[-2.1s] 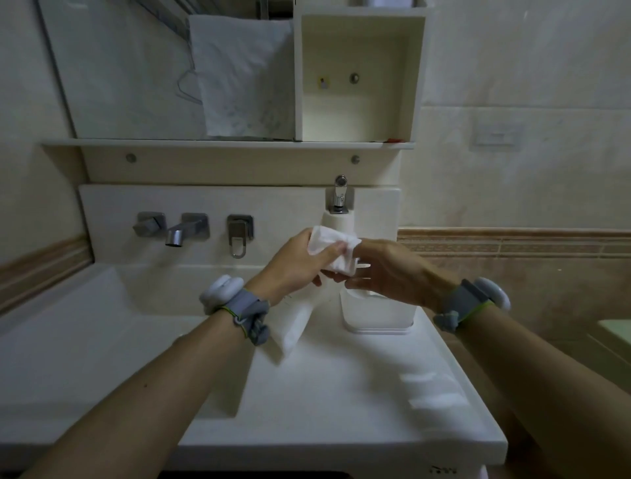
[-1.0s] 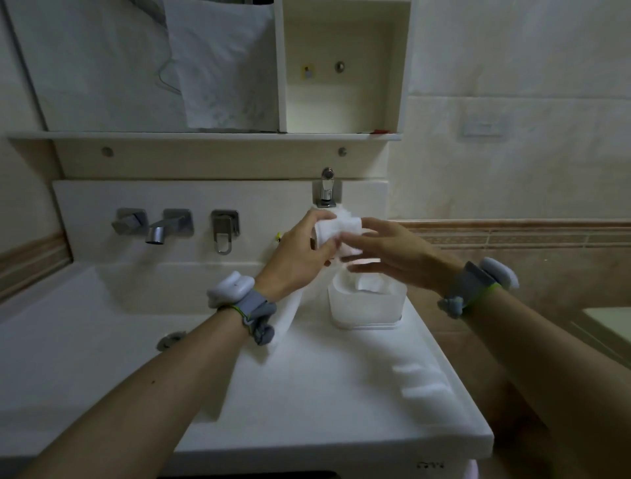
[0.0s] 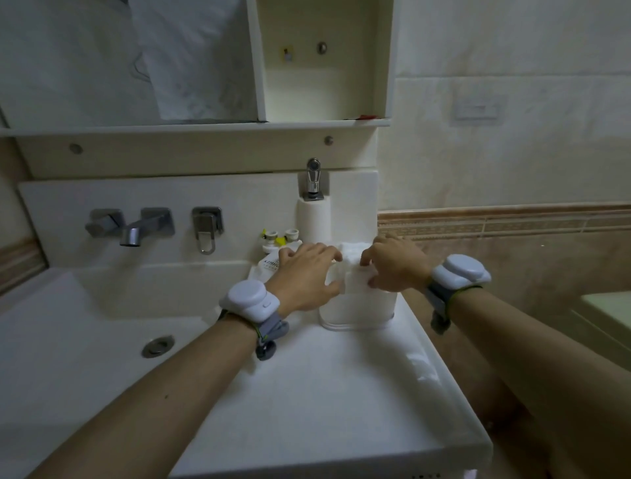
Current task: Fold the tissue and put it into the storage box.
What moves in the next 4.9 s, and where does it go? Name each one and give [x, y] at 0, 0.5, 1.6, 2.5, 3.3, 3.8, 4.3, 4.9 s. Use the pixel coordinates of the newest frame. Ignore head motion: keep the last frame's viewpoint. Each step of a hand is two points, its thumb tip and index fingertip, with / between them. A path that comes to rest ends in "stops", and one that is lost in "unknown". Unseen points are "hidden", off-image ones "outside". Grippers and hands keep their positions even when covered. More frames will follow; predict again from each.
translucent white plastic bag: [264, 269] [264, 269] [258, 303] [250, 315] [266, 291] [277, 284] [267, 270] [267, 270]
folded white tissue: hidden hidden hidden hidden [332, 236] [353, 263] [352, 256] [363, 276]
left hand: [340, 276]/[342, 253] [333, 273]/[346, 248] [253, 350]/[257, 273] [228, 333]/[260, 297] [253, 313]/[256, 290] [296, 291]/[241, 270] [360, 261]/[348, 242] [361, 276]/[354, 267]
right hand: [369, 276]/[359, 260] [368, 276]/[355, 247] [307, 269]/[304, 269] [286, 308]/[280, 298] [332, 228]/[336, 232] [360, 254]/[364, 247] [363, 264]/[359, 255] [370, 280]/[361, 269]

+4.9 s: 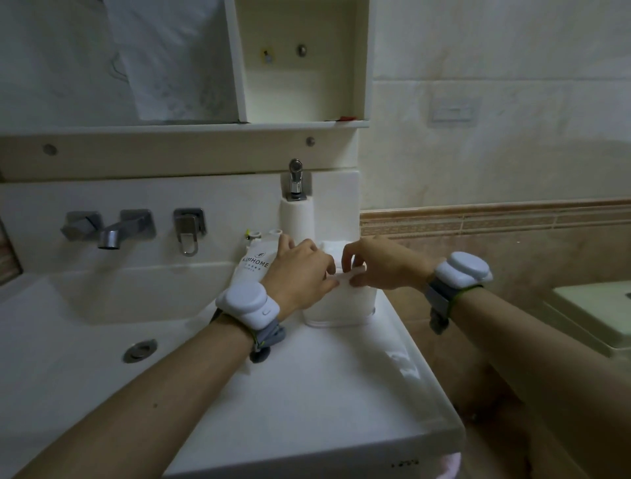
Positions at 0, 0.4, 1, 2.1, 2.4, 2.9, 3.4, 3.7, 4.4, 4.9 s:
translucent white plastic bag: [251, 270] [251, 270] [251, 270] [255, 294] [243, 299] [231, 306] [235, 312] [232, 312] [239, 303] [236, 303]
left hand: [342, 274]/[335, 265] [340, 273]/[331, 271] [342, 274]/[324, 267] [257, 321]/[240, 251] [235, 334]/[246, 284] [214, 335]/[239, 294] [230, 322]/[238, 291] [232, 312]/[233, 282] [219, 335]/[230, 299] [217, 334]/[235, 288]
right hand: [351, 278]/[342, 267] [352, 283]/[349, 273] [373, 259]/[371, 267] [289, 239]/[290, 249] [291, 260]/[286, 261] [268, 299]/[258, 277] [267, 285]/[272, 281] [244, 291]/[241, 280] [272, 292]/[263, 276] [267, 298]/[262, 276]

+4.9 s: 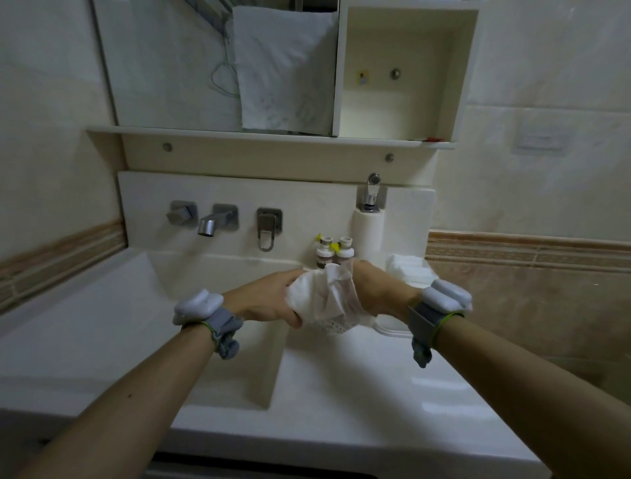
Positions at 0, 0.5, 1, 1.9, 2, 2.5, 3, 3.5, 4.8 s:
translucent white plastic bag: [323, 298] [320, 290] [325, 284] [346, 312] [346, 312] [346, 312] [346, 312] [346, 312] [327, 305]
small white tissue: hidden hidden [382, 250] [371, 254] [368, 250] [381, 233] hidden hidden hidden
left hand: [300, 324]/[318, 285] [309, 324]/[309, 308] [291, 313]/[290, 300] [368, 240]/[361, 251] [361, 235]/[358, 244] [351, 245]/[351, 248] [344, 269]/[346, 278] [346, 267]/[349, 275] [317, 274]/[315, 293]
right hand: [343, 299]/[339, 278] [332, 282]/[332, 274] [374, 246]/[378, 260] [372, 257]/[372, 255] [382, 264]/[380, 260] [382, 236]/[389, 241] [386, 257]/[389, 255] [381, 255]/[389, 255] [362, 295]/[357, 289]

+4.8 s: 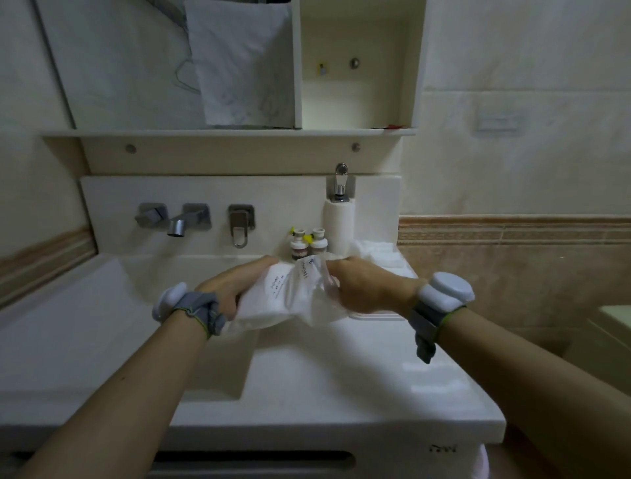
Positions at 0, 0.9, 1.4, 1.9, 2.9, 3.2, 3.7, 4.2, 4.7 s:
translucent white plastic bag: [290, 293] [281, 290] [277, 289] [282, 291] [284, 279] [281, 277] [283, 281] [286, 285] [291, 277]
left hand: [286, 265]/[286, 284] [275, 275]/[278, 282] [265, 284]/[269, 288] [266, 279]/[269, 288] [254, 230]/[262, 250] [257, 229]/[262, 250] [253, 234]/[254, 256] [254, 236]/[257, 251] [272, 233]/[280, 252]
right hand: [328, 281]/[325, 276] [329, 276]/[329, 265] [308, 274]/[317, 267] [311, 280]/[316, 280] [324, 293]/[300, 285] [314, 286]/[296, 282] [328, 289]/[315, 292] [326, 280]/[321, 283] [321, 268]/[313, 269]

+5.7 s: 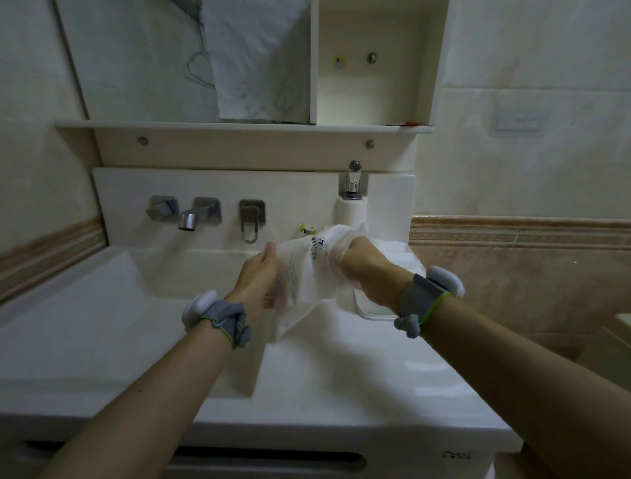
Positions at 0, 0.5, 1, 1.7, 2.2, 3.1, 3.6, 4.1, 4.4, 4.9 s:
translucent white plastic bag: [308, 272] [306, 270] [300, 272] [302, 264] [283, 255] [304, 261] [303, 302] [318, 304] [323, 313] [323, 313]
wad of white tissues: hidden hidden [321, 248] [360, 220] [360, 220] [353, 224] [367, 221] [351, 233] [349, 230] [355, 240]
left hand: [271, 241]/[279, 253] [266, 243]/[271, 259] [256, 250]/[261, 265] [251, 260]/[251, 272] [230, 267]/[220, 273] [294, 238]/[300, 254] [291, 275]/[273, 289] [301, 275]/[284, 261] [327, 220]/[326, 226] [353, 243]/[347, 224]
right hand: [329, 253]/[323, 249] [323, 265]/[317, 267] [316, 257]/[324, 258] [348, 217]/[369, 205] [364, 206]/[368, 214] [358, 215]/[358, 222] [368, 215]/[369, 219] [346, 235]/[350, 225] [344, 233]/[350, 222] [366, 218]/[355, 227]

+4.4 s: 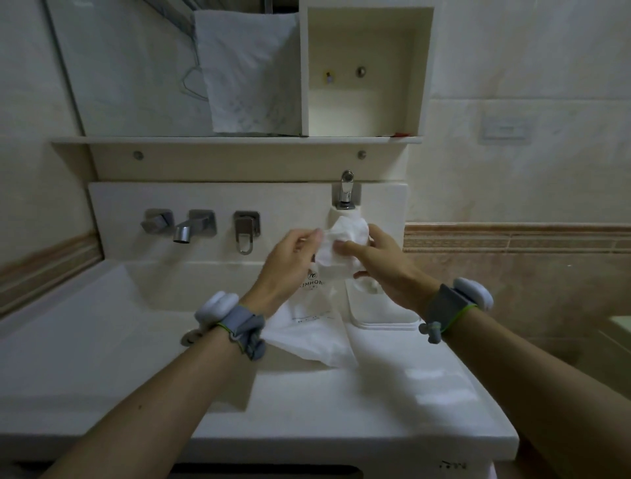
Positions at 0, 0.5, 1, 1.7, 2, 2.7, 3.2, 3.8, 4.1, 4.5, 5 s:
wad of white tissues: [341, 241] [347, 250] [347, 251] [344, 243] [324, 232] [289, 231] [343, 252] [340, 241] [334, 234] [346, 247] [338, 248]
left hand: [318, 232]/[318, 237] [345, 253]/[339, 235] [341, 258]/[333, 240] [329, 244]/[324, 223] [301, 226]/[304, 221] [285, 226]/[291, 225] [340, 249]/[344, 246] [326, 231]/[333, 226] [318, 224]/[326, 221] [336, 240]/[328, 232] [333, 238]/[330, 231]
right hand: [336, 244]/[342, 232] [357, 229]/[347, 237] [356, 241]/[354, 245] [359, 244]/[373, 230] [363, 247]/[376, 238] [365, 249]/[373, 237] [362, 244]/[367, 226] [359, 260]/[359, 259] [367, 247]/[371, 251] [359, 249]/[349, 249] [350, 245]/[340, 244]

